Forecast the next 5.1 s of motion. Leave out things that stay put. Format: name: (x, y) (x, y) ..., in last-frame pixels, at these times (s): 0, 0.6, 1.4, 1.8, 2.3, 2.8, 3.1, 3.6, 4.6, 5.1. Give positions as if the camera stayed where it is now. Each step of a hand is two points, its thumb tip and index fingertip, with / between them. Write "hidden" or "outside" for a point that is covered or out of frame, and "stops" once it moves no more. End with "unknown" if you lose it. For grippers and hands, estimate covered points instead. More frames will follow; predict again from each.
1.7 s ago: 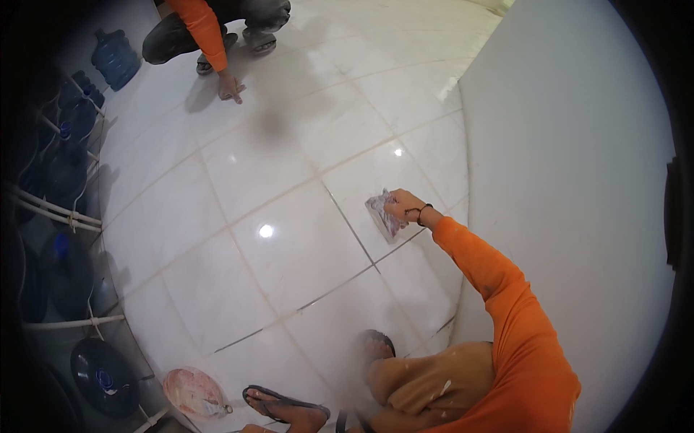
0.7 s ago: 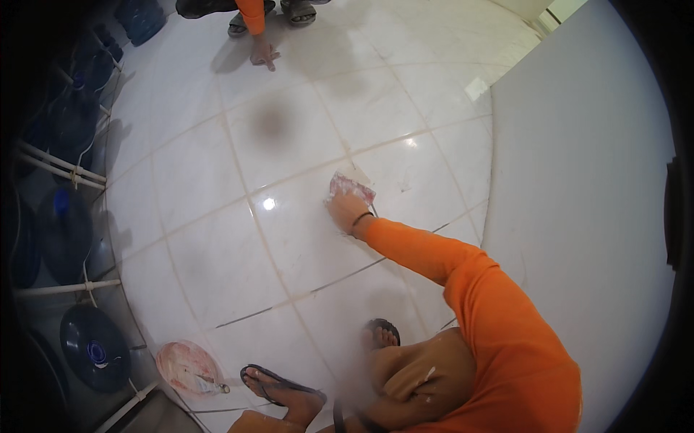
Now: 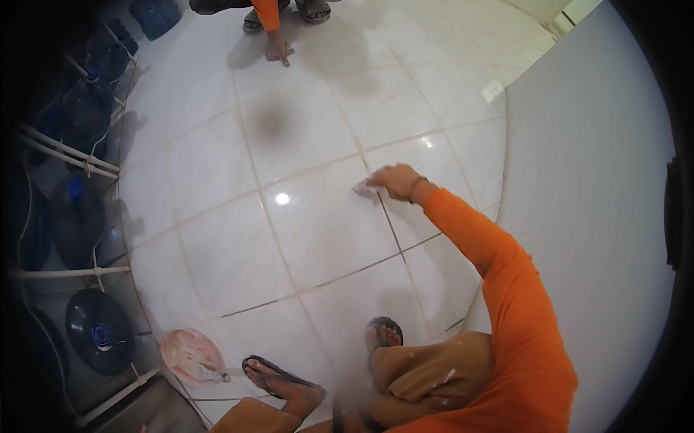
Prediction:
grout-smeared red flat spreader: (368, 186) (350, 168) (357, 185) (398, 232) (389, 200) (377, 174) (364, 188) (398, 234) (359, 164) (399, 235)
right hand: (386, 190)/(365, 186) (376, 175)/(356, 164) (379, 186)/(362, 183) (416, 241)/(400, 233) (409, 209)/(389, 204) (398, 179)/(379, 170) (388, 190)/(369, 185) (421, 232)/(398, 231) (384, 168)/(366, 162) (413, 242)/(391, 236)

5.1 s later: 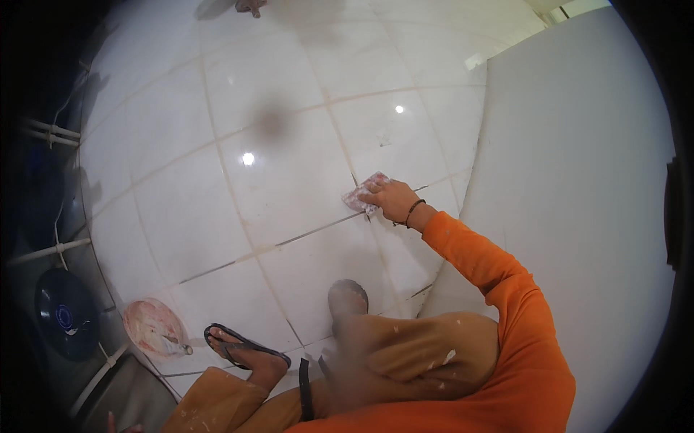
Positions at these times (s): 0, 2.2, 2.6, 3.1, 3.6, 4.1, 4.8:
grout-smeared red flat spreader: (365, 193) (349, 191) (327, 196) (361, 198) (390, 206) (352, 212) (349, 194)
left hand: outside/(116, 418) (93, 351)/(98, 338) (95, 363)/(91, 336) (94, 344)/(87, 315) (99, 319)/(94, 285) (92, 314)/(90, 286) (98, 305)/(95, 273)
right hand: (381, 201)/(357, 193) (334, 206)/(341, 184) (342, 206)/(331, 187) (378, 209)/(358, 204) (395, 219)/(391, 205) (343, 233)/(343, 207) (367, 203)/(347, 198)

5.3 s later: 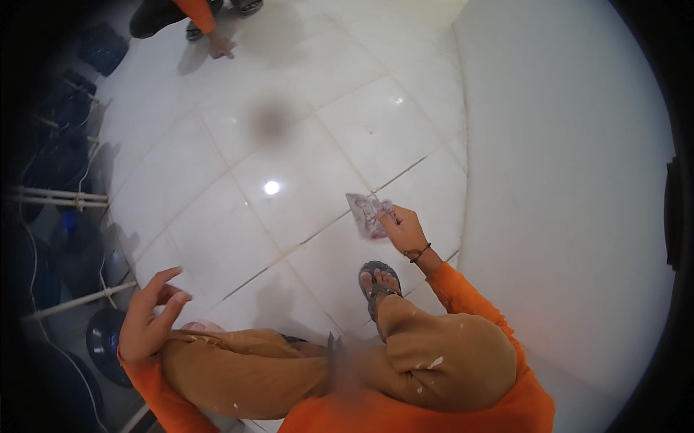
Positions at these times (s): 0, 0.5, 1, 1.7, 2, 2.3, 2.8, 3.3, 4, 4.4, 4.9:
grout-smeared red flat spreader: (370, 214) (261, 249) (207, 387) (211, 376) (205, 371) (200, 368) (212, 381) (221, 386) (205, 376) (215, 385) (186, 338)
metal putty knife: (222, 358) (222, 358) (222, 358) (227, 352) (218, 336) (220, 340) (208, 333) (215, 339) (220, 346) (217, 338) (222, 332)
left hand: (181, 298)/(180, 273) (257, 294)/(259, 281) (215, 393)/(215, 388) (210, 377)/(209, 369) (207, 371)/(205, 362) (204, 368)/(202, 359) (215, 385)/(211, 378) (216, 391)/(217, 385) (203, 377)/(202, 372) (211, 387)/(210, 385) (178, 341)/(178, 336)
right hand: (380, 219)/(373, 214) (274, 261)/(267, 258) (271, 306)/(263, 303) (244, 354)/(230, 342) (228, 332)/(223, 324) (228, 341)/(224, 331) (217, 331)/(207, 323) (224, 340)/(209, 338) (231, 335)/(217, 342) (235, 345)/(223, 342) (221, 275)/(216, 264)

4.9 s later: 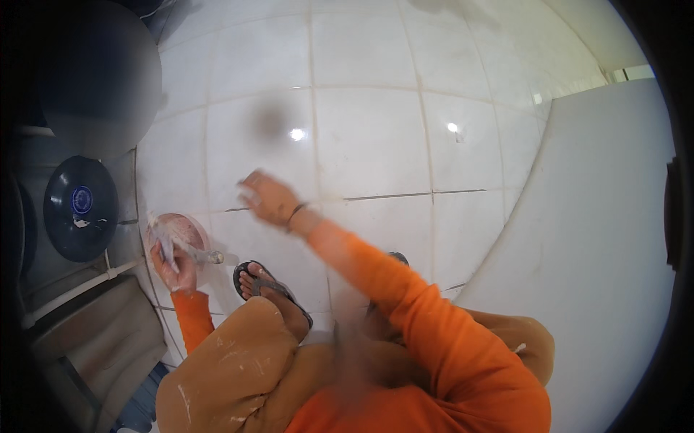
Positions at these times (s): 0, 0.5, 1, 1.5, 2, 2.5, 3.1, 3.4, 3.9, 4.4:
grout-smeared red flat spreader: (165, 244) (188, 163) (192, 170) (200, 163) (198, 162) (198, 157) (158, 135) (188, 190) (254, 230) (408, 212)
left hand: (156, 244)/(157, 238) (174, 173)/(179, 161) (177, 177)/(186, 168) (181, 170)/(191, 160) (179, 170)/(190, 159) (180, 165)/(190, 158) (154, 154)/(147, 138) (181, 197)/(191, 185) (238, 246)/(237, 231) (175, 250)/(191, 227)
right hand: (242, 199)/(241, 186) (501, 132)/(498, 118) (606, 289)/(617, 275) (582, 346)/(603, 331) (581, 324)/(601, 309) (569, 310)/(580, 296) (461, 230)/(484, 214) (303, 266)/(294, 233) (275, 257)/(266, 250) (421, 223)/(416, 212)

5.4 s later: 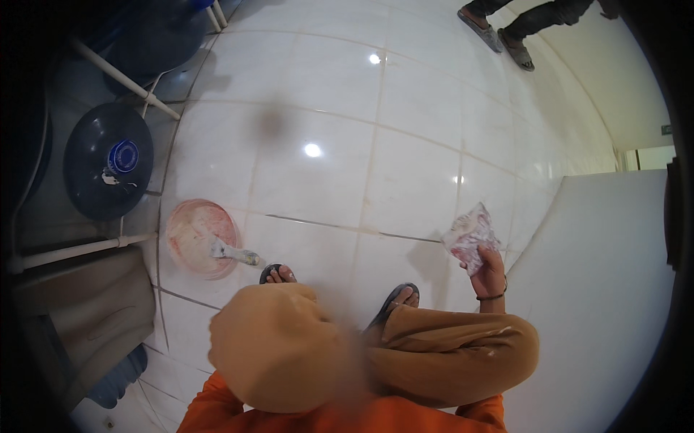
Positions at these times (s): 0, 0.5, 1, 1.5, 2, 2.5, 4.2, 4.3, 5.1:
grout-smeared red flat spreader: (471, 237) (404, 183) (270, 209) (314, 175) (401, 171) (280, 205) (304, 203) (291, 202) (258, 202)
pink bowl of grout: (203, 238) (203, 238) (203, 238) (203, 238) (210, 225) (218, 220) (173, 272) stops
left hand: (300, 297)/(319, 305) (229, 292)/(237, 290) (182, 420)/(171, 413) (153, 339)/(144, 331) (186, 256)/(167, 241) (190, 251)/(191, 238) (230, 419)/(210, 384) (236, 428)/(218, 392) (208, 405)/(186, 366)
right hand: (482, 246)/(476, 231) (419, 175)/(407, 171) (286, 203)/(272, 197) (330, 178)/(316, 165) (423, 182)/(408, 158) (286, 208)/(282, 189) (322, 208)/(307, 207) (307, 206)/(293, 199) (269, 203)/(261, 208)

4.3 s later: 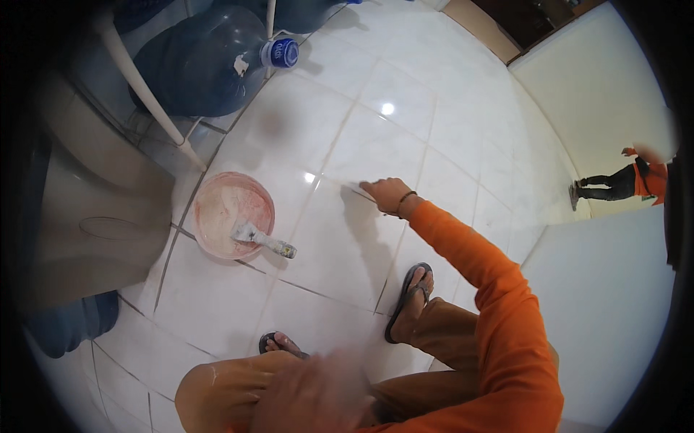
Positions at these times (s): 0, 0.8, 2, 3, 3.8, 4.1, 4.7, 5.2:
grout-smeared red flat spreader: (363, 189) (335, 177) (347, 188) (376, 194) (364, 193) (409, 217) (355, 232) (345, 182)
left hand: (359, 405)/(347, 358) (334, 379)/(317, 324) (330, 375)/(315, 320) (348, 383)/(336, 327) unknown
right hand: (380, 197)/(364, 187) (347, 182)/(334, 184) (362, 204)/(343, 200) (395, 209)/(380, 193) (380, 204)/(364, 204) (425, 223)/(404, 218) (352, 244)/(351, 226) (363, 192)/(345, 194)

